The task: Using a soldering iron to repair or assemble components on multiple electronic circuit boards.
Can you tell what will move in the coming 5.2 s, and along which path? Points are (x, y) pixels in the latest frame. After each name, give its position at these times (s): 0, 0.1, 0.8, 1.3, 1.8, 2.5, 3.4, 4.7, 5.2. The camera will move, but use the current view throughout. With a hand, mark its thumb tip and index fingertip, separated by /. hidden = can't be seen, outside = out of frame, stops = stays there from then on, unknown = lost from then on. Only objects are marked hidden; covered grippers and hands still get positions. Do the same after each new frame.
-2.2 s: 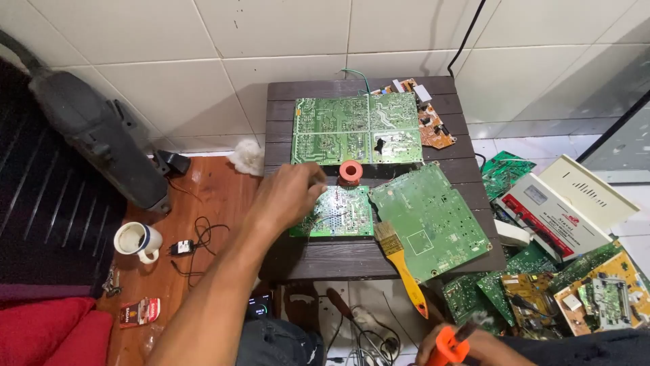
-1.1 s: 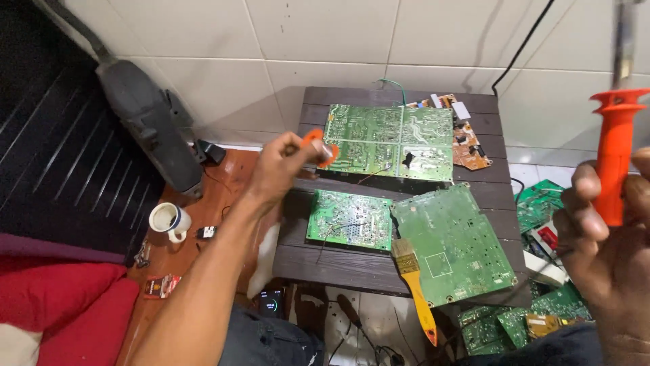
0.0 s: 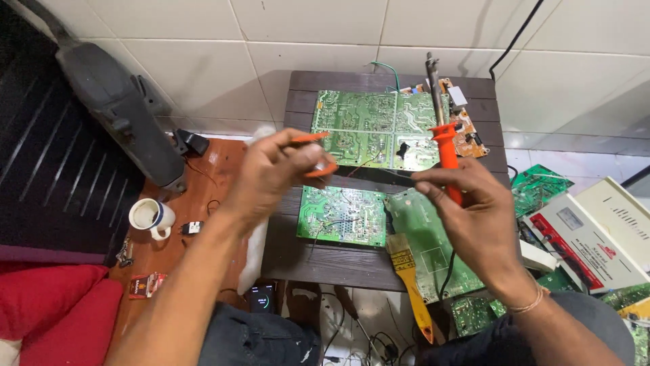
orange-handled soldering iron: (445, 138) (462, 135) (486, 153) (494, 165) (497, 172) (600, 148) hidden (579, 211) (589, 205)
orange solder wire spool: (316, 154) (304, 150) (349, 215) (354, 208) (363, 221) (378, 241) hidden hidden hidden
yellow-handled paintbrush: (410, 285) (410, 285) (410, 285) (410, 285) (410, 285) (410, 285) (410, 285) (410, 285) (413, 299)
plain green circuit board with white square outline: (432, 242) (432, 242) (432, 242) (432, 242) (432, 242) (432, 242) (432, 242) (451, 242) (454, 242)
left hand: (320, 151)/(326, 144) (310, 151)/(308, 141) (353, 222)/(338, 203) (352, 227)/(342, 191) (440, 229)/(441, 214) (425, 184)/(427, 185) (420, 212)/(419, 210) (400, 217)/(400, 208) (403, 222)/(401, 207)
right hand: (421, 189)/(419, 175) (433, 184)/(434, 171) (460, 194)/(458, 185) (470, 208)/(470, 196) (471, 216)/(470, 206) (572, 244)/(576, 169) outside (627, 189)/(586, 215) (646, 186)/(592, 205)

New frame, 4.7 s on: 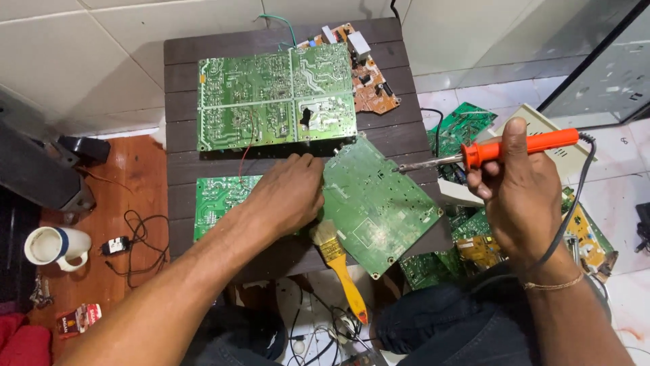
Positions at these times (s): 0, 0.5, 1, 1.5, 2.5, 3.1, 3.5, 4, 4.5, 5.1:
orange-handled soldering iron: (481, 154) (489, 146) (490, 143) (501, 140) (492, 142) (492, 143) (485, 145) (482, 148) (484, 147) (478, 147)
orange solder wire spool: hidden hidden hidden (267, 233) hidden hidden hidden hidden hidden (251, 214)
yellow-handled paintbrush: (340, 269) (341, 278) (313, 285) hidden hidden hidden hidden hidden hidden hidden
left hand: (318, 193)/(317, 183) (319, 199)/(316, 181) (323, 179)/(316, 189) (322, 179)/(323, 182) (329, 162)/(328, 169) (336, 195)/(338, 194) (322, 193)/(324, 198) (330, 189)/(322, 196) (327, 183)/(320, 180) (327, 185)/(318, 185)
right hand: (520, 122)/(489, 156) (536, 116)/(492, 145) (541, 113)/(497, 144) (559, 112)/(507, 137) (545, 113)/(494, 137) (546, 115)/(495, 141) (533, 115)/(491, 143) (530, 117)/(490, 145) (532, 116)/(489, 147) (523, 117)/(486, 148)

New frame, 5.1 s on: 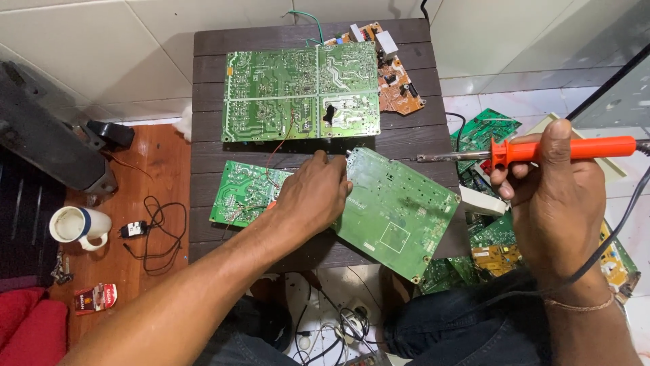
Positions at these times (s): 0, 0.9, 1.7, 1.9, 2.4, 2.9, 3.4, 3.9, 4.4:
orange-handled soldering iron: (510, 153) (505, 148) (464, 163) (456, 165) (449, 168) (445, 168) stops
left hand: (348, 183)/(339, 182) (346, 174)/(343, 180) (362, 176)/(355, 185) stops
right hand: (562, 123)/(517, 153) (552, 114)/(515, 155) (483, 134)/(466, 167) (471, 138)/(461, 165) (463, 143)/(458, 168) (460, 145)/(456, 166) (457, 145)/(456, 166) stops

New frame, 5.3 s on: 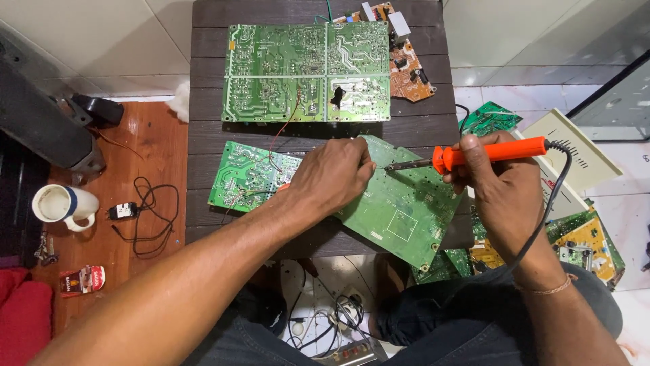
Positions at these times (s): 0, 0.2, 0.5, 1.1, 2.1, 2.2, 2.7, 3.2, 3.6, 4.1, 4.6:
orange-handled soldering iron: (452, 158) (452, 158) (452, 157) (451, 158) (455, 158) (458, 157) (449, 161) (442, 164) stops
right hand: (468, 135)/(467, 153) (468, 135)/(467, 152) (466, 135)/(470, 155) (466, 137)/(468, 156) (470, 136)/(472, 154) (474, 135)/(474, 155) (463, 140)/(467, 157) (452, 149)/(455, 161) (445, 164)/(451, 165) stops

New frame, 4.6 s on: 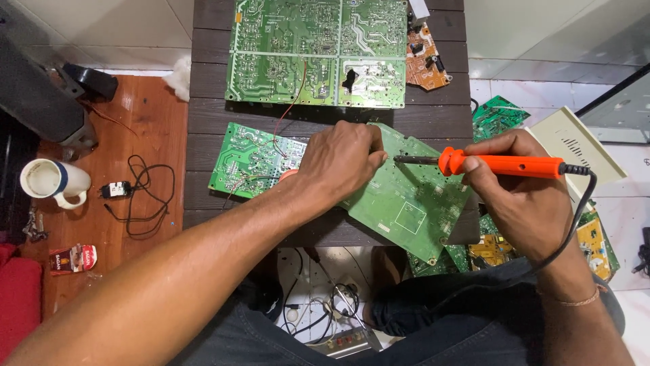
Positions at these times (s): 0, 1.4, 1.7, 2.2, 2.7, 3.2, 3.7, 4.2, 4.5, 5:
left hand: (385, 155)/(375, 152) (356, 144)/(369, 164) (356, 143)/(370, 164) (368, 151)/(370, 160) (378, 154)/(373, 156) (384, 156)/(379, 158) (387, 156)/(382, 149) (390, 156)/(384, 150) (387, 153)/(385, 153) (390, 144)/(384, 146)
right hand: (468, 157)/(472, 158) (475, 153)/(477, 156) (469, 156)/(472, 157) (478, 152)/(477, 155) stops

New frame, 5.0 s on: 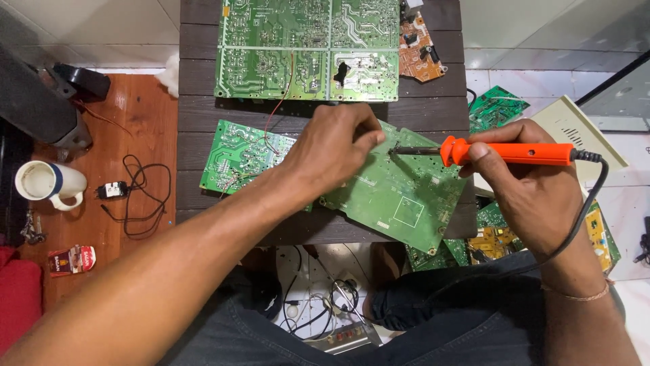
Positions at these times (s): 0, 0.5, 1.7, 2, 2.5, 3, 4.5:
left hand: (383, 139)/(378, 141) (348, 154)/(343, 162) (370, 152)/(358, 153) (370, 150)/(359, 154) (369, 149)/(360, 155) (371, 149)/(361, 154) (375, 149)/(362, 154)
right hand: (474, 142)/(473, 146) (471, 146)/(473, 151) (467, 151)/(469, 150) stops

